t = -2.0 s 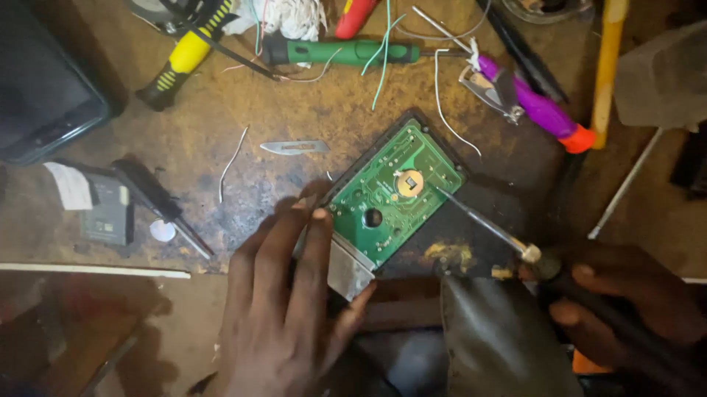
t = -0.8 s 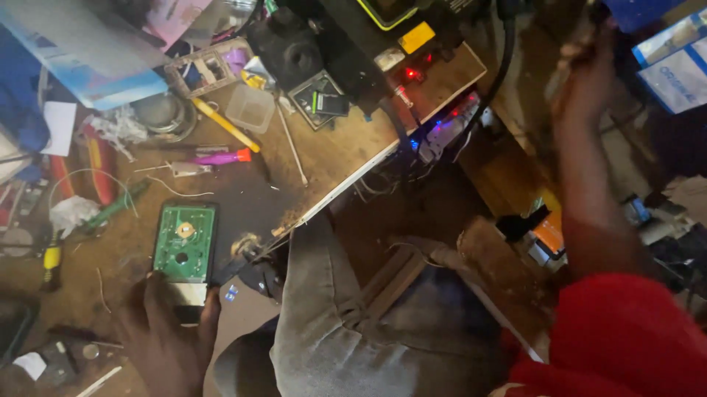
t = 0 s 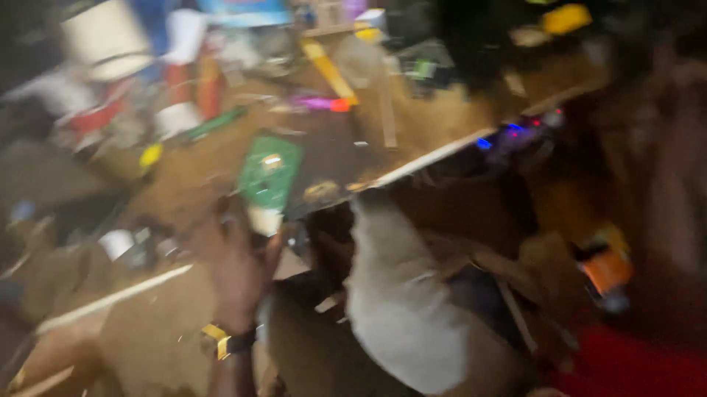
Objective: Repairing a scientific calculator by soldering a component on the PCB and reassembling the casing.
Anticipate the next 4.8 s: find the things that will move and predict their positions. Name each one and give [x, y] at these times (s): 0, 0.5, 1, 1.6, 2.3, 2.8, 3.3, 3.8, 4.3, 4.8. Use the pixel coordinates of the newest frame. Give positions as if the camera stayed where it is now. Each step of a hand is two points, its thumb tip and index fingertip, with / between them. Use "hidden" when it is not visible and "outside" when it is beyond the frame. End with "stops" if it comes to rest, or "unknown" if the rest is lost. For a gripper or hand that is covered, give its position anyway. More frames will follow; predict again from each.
Casio scientific calculator with exposed green circuit board: [267, 187] [264, 178] [281, 157] [262, 173] [270, 169] [277, 214] [282, 216] [265, 234] [256, 243] [246, 270]
silver coin cell battery: [162, 259] [162, 259] hidden hidden hidden hidden hidden hidden hidden [286, 228]
left hand: [284, 226]/[240, 198] [293, 226]/[250, 205] [303, 221]/[285, 215] [277, 222]/[261, 202] [284, 224]/[259, 211] [291, 230]/[256, 214] [295, 250]/[241, 207] [260, 290]/[175, 237] [239, 277]/[241, 221] [233, 292]/[225, 245]
right hand: [588, 156]/[588, 143] [245, 239]/[239, 231] [172, 239]/[180, 232] [181, 247]/[195, 249] [203, 249]/[186, 249] [157, 215]/[174, 205] [321, 160]/[320, 156] [312, 179]/[313, 173] [299, 206]/[300, 198] [300, 220]/[304, 207]

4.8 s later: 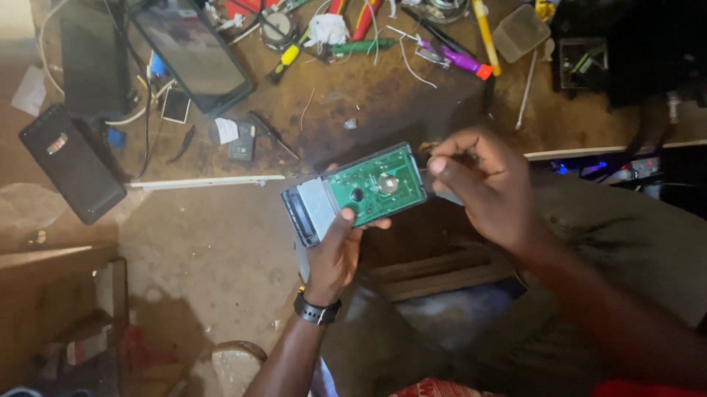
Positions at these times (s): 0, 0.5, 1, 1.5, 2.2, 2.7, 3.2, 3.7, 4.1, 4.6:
Casio scientific calculator with exposed green circuit board: [356, 194] [360, 199] [357, 198] [359, 200] [359, 200] [368, 204] stops
silver coin cell battery: [431, 163] [424, 189] [416, 186] [411, 185] [411, 184] [420, 184] stops
left hand: [344, 209]/[337, 164] [342, 217]/[342, 169] [347, 215]/[343, 171] [352, 219]/[346, 172] [353, 220]/[346, 175] [367, 226]/[354, 181] [356, 224]/[355, 179] [360, 222]/[354, 181] [363, 223]/[355, 183] [365, 226]/[358, 184]
right hand: [437, 162]/[439, 152] [430, 196]/[431, 179] [423, 193]/[418, 181] [418, 191]/[413, 177] [416, 192]/[413, 175] [419, 190]/[425, 178] [421, 186]/[426, 177] [420, 183]/[425, 177] [418, 186]/[424, 178] [424, 179]/[426, 173]

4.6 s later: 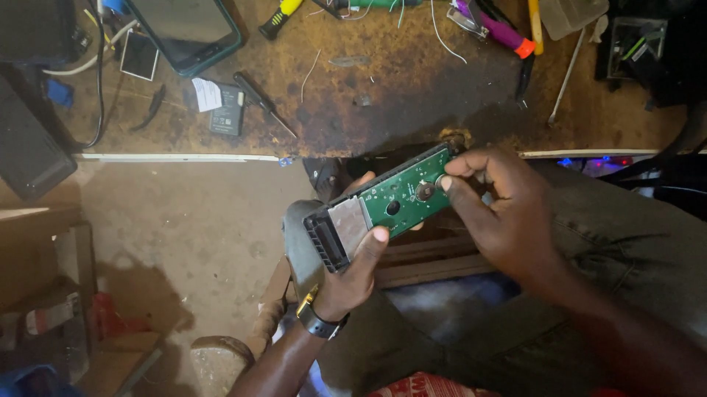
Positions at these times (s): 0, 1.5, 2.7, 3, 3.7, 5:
Casio scientific calculator with exposed green circuit board: [384, 206] [379, 204] [379, 207] [362, 195] [363, 223] [351, 219]
silver coin cell battery: [442, 180] [430, 186] [425, 195] [407, 186] [393, 243] [374, 248]
small black screwdriver: [264, 104] [264, 104] [264, 104] [264, 104] [264, 104] [454, 178]
left hand: [380, 233]/[369, 177] [375, 228]/[362, 176] [374, 229]/[367, 176] [351, 213]/[347, 159] [341, 206]/[363, 173] [327, 192]/[367, 157]
right hand: [449, 179]/[451, 172] [439, 191]/[431, 187] [440, 184]/[453, 188] [468, 133]/[462, 140] [380, 85]/[374, 79] [440, 209]/[455, 168]

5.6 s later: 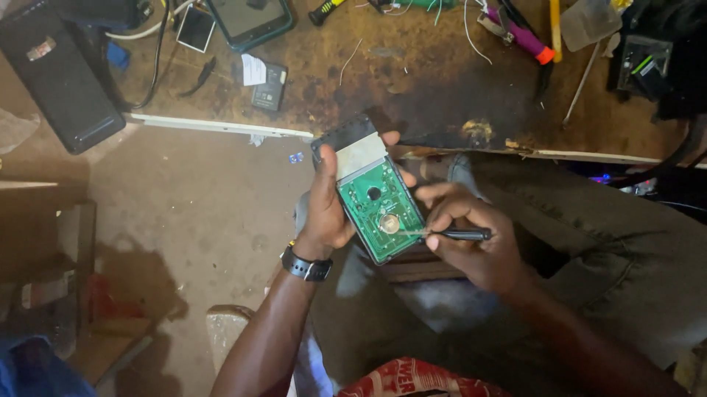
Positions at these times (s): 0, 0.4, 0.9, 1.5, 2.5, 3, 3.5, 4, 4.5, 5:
Casio scientific calculator with exposed green circuit board: [371, 192] [369, 186] [373, 187] [369, 184] [372, 186] [376, 185] [398, 196] [405, 198] [411, 195] [416, 191]
small black screwdriver: [447, 234] [438, 229] [437, 232] [435, 229] [438, 229] [463, 239] [418, 235] [427, 235] [427, 233] hidden
left hand: [321, 148]/[392, 131] [307, 146]/[396, 143] [319, 152]/[410, 166] [316, 152]/[405, 163] [318, 153]/[407, 163] [314, 156]/[403, 152] [344, 164]/[424, 171] [350, 155]/[414, 163] [362, 170]/[412, 157] [357, 185]/[424, 162]
right hand: [423, 238]/[433, 227] [417, 235]/[415, 224] [415, 239]/[413, 230] [415, 236]/[413, 228] [416, 238]/[416, 230] [439, 219]/[433, 218] [398, 211]/[389, 181] [406, 213]/[396, 182] [400, 223]/[401, 179] [396, 223]/[409, 175]

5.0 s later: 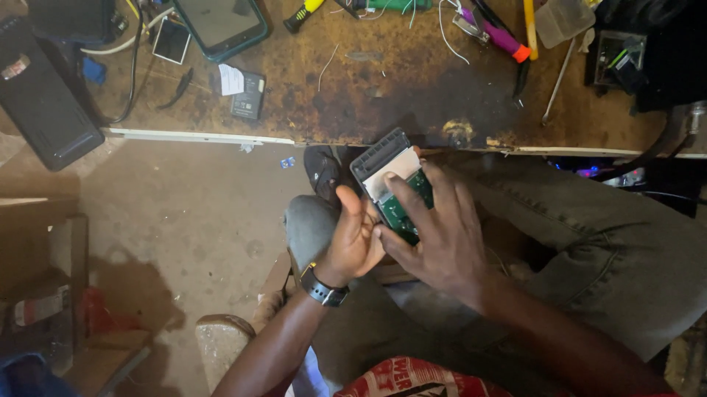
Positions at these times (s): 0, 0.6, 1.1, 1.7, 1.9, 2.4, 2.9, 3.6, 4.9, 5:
Casio scientific calculator with exposed green circuit board: [400, 193] [479, 179] [469, 183] [470, 179] [472, 178] [472, 181] [470, 179] [471, 176] [435, 187] [409, 175]
left hand: [341, 190]/[407, 164] [342, 192]/[405, 151] [375, 206]/[409, 160] [383, 206]/[413, 159] [383, 205]/[414, 159] [377, 198]/[409, 157] [375, 199]/[406, 154] [377, 198]/[409, 152] [365, 194]/[401, 143] [364, 193]/[402, 144]
right hand: [381, 226]/[392, 178] [523, 190]/[468, 137] [525, 186]/[453, 155] [519, 173]/[469, 147] [522, 171]/[468, 147] [534, 177]/[464, 150] [530, 165]/[454, 145] [521, 158]/[468, 148] [444, 202]/[428, 147] [410, 218]/[413, 155]

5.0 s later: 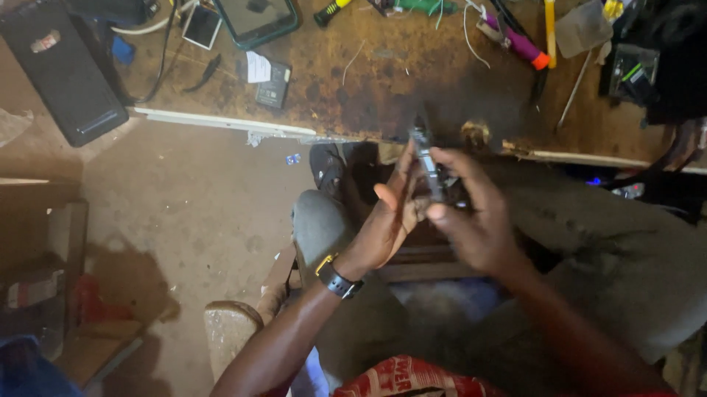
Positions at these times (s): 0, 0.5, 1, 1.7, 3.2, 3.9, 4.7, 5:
Casio scientific calculator with exposed green circuit board: [429, 171] [396, 186] [374, 183] [358, 174] [359, 182] [370, 183] [412, 211] [415, 213]
silver coin cell battery: hidden hidden [390, 215] [372, 191] [373, 218] [379, 218] [413, 243] [416, 245]
black calculator back cover: [63, 68] [63, 68] [63, 68] [63, 68] [450, 121] [420, 130] [453, 145] [454, 146]
left hand: [385, 186]/[420, 142] [335, 160]/[413, 154] [315, 162]/[399, 142] [298, 145]/[373, 144] [303, 159]/[387, 136] [310, 158]/[396, 143] [372, 176]/[429, 177] [375, 178]/[427, 179]
right hand: [428, 213]/[433, 152] [377, 226]/[387, 168] [430, 52]/[438, 50] [206, 111]/[196, 90] [476, 197]/[477, 186] [443, 189]/[440, 175] [424, 186]/[449, 167] [423, 188]/[451, 169]

